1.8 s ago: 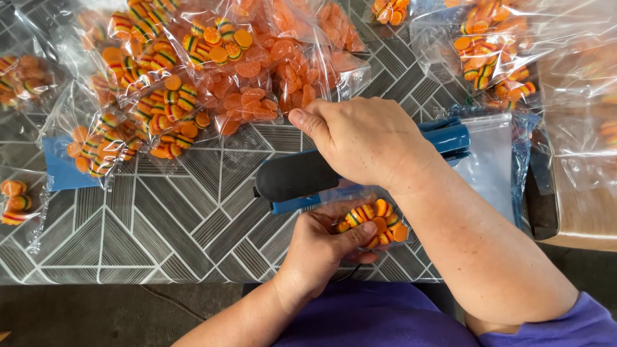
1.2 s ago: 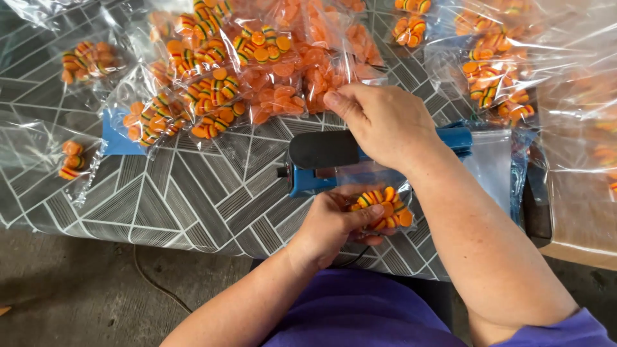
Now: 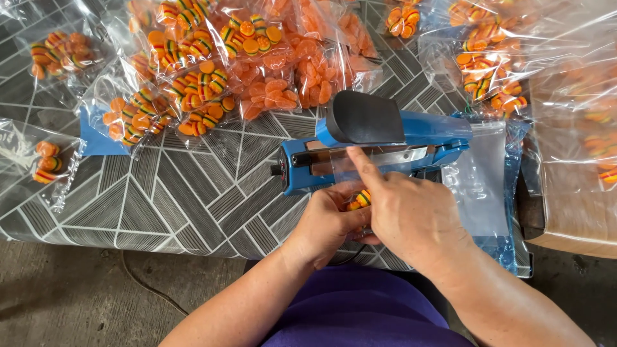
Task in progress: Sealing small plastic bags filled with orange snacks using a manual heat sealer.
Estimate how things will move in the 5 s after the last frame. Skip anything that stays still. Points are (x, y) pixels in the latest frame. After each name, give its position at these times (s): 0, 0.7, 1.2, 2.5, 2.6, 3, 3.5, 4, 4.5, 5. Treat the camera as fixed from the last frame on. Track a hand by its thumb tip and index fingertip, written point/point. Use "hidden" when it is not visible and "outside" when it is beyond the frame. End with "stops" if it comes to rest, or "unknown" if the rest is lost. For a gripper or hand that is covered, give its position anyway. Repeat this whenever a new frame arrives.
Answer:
clear bag of striped orange candies: (362, 196) (375, 203) (368, 203) (377, 199) (377, 190) (372, 194) (364, 213) (355, 233) (349, 230) (223, 175)
left hand: (380, 211)/(384, 195) (379, 212)/(386, 186) (379, 214)/(383, 185) (382, 199)/(375, 161) (383, 190)/(376, 165) (377, 195)/(374, 152) (378, 224)/(370, 160) (361, 211)/(362, 206) (352, 208)/(358, 205) (209, 126)/(221, 125)
right hand: (366, 228)/(354, 146) (424, 193)/(401, 146) (407, 181)/(387, 158) (407, 176)/(409, 177) (403, 168)/(388, 153) (403, 165)/(384, 152) (401, 186)/(382, 165) (372, 213)/(370, 203) (392, 207)/(393, 198) (429, 209)/(402, 207)

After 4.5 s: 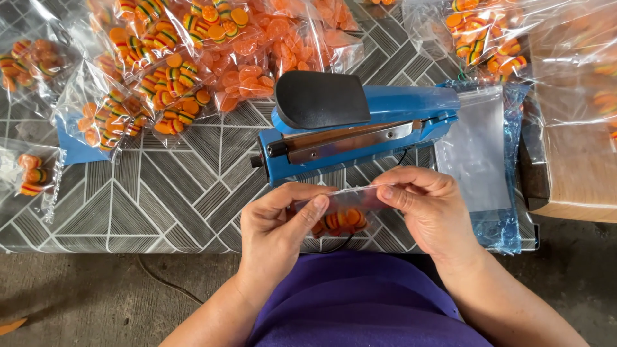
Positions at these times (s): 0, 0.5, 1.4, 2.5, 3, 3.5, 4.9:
clear bag of striped orange candies: (342, 215) (202, 172) outside stops
clear bag of striped orange candies: hidden hidden hidden outside outside outside (373, 231)
left hand: (328, 195)/(335, 191) (155, 124)/(168, 122) (250, 166)/(245, 156) (356, 228)/(355, 222) (335, 220)/(347, 212) (357, 244)/(361, 235) (382, 236)/(385, 233)
right hand: (377, 189)/(378, 180) (415, 189)/(387, 189) (341, 177)/(334, 128) (472, 162)/(475, 139) (616, 126)/(612, 119) outside (395, 195)/(397, 187)

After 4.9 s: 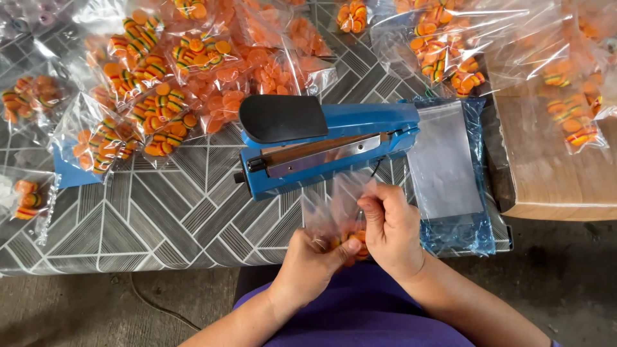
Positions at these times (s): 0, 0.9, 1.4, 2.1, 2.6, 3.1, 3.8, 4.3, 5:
clear bag of striped orange candies: (345, 234) (324, 222) (315, 207) (307, 208) (322, 199) (330, 184) (317, 194) stops
left hand: (358, 241)/(362, 239) (283, 196)/(332, 185) (265, 177)/(335, 183) (336, 222)/(329, 214) (341, 212)/(339, 196) (326, 217)/(326, 203) (330, 215)/(334, 175) stops
right hand: (367, 201)/(369, 194) (366, 182)/(373, 170) (321, 233)/(304, 164) (299, 196)/(268, 166) (273, 178)/(262, 146) (273, 245)/(260, 226) (296, 69)/(290, 68) (290, 82)/(289, 69) (290, 86)/(292, 82)

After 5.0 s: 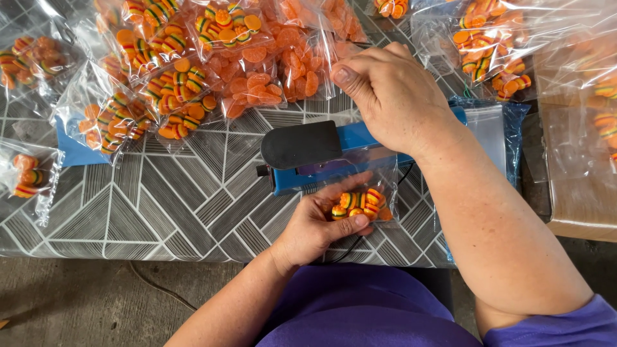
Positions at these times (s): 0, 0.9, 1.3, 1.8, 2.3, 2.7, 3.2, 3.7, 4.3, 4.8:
right hand: (339, 75)/(335, 70) (333, 74)/(340, 77) (335, 75)/(340, 77) (335, 74)/(339, 81) (336, 71)/(341, 91) (364, 49)/(353, 49) (506, 182)/(481, 204) (409, 215)/(395, 202) (378, 217)/(398, 167) (360, 189)/(383, 136)

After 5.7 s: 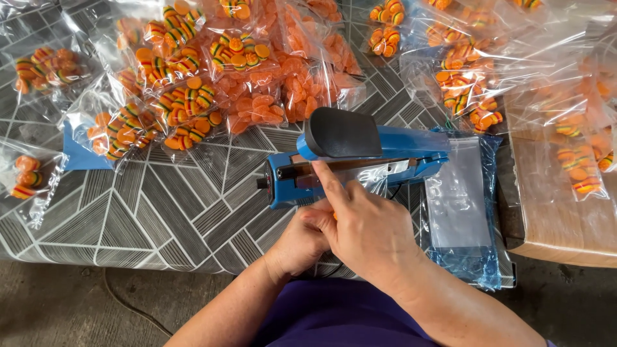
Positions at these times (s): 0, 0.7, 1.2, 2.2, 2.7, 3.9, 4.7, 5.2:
clear bag of striped orange candies: (323, 198) (340, 213) (346, 211) (351, 214) stops
left hand: (350, 237)/(348, 224) (356, 234)/(366, 195) (355, 233)/(362, 195) (356, 235)/(363, 195) (361, 234)/(363, 196) (356, 237)/(363, 193) (306, 153)/(290, 138) (329, 143)/(334, 123)
right hand: (307, 216)/(316, 160) (338, 207)/(367, 156) (350, 215)/(374, 159) (390, 193)/(391, 178) (409, 198)/(399, 157) (400, 203)/(401, 176) (382, 206)/(363, 204) (378, 204)/(362, 203)

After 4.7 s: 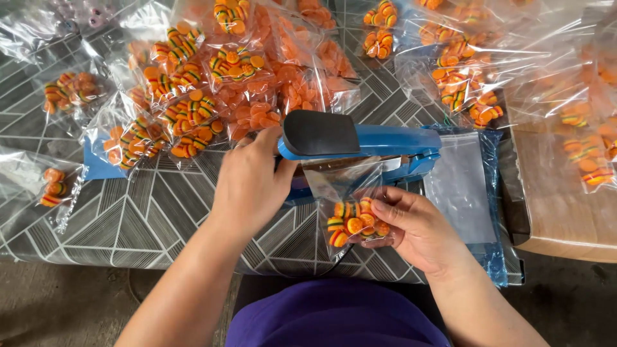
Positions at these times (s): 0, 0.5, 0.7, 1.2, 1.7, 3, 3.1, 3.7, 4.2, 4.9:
clear bag of striped orange candies: (355, 215) (352, 215) (356, 216) (346, 235) (197, 133) (212, 32) stops
clear bag of striped orange candies: (576, 115) (576, 115) (576, 115) (576, 115) (576, 115) (566, 121) (581, 134) (376, 279) (347, 243) (351, 206)
left hand: (297, 154)/(283, 140) (317, 144)/(321, 124) (331, 132)/(326, 118) (323, 174)/(296, 131) (160, 40)/outside (318, 236)/(322, 217) (334, 253)/(339, 230) (373, 266)/(394, 268) (307, 218)/(354, 215) (355, 217)/(356, 195)
right hand: (374, 202)/(357, 201) (370, 201)/(356, 201) (374, 199)/(359, 195) (358, 217)/(344, 196) (363, 281)/(345, 248) outside outside (427, 253)/(447, 208) (370, 211)/(366, 219) (380, 205)/(377, 197)

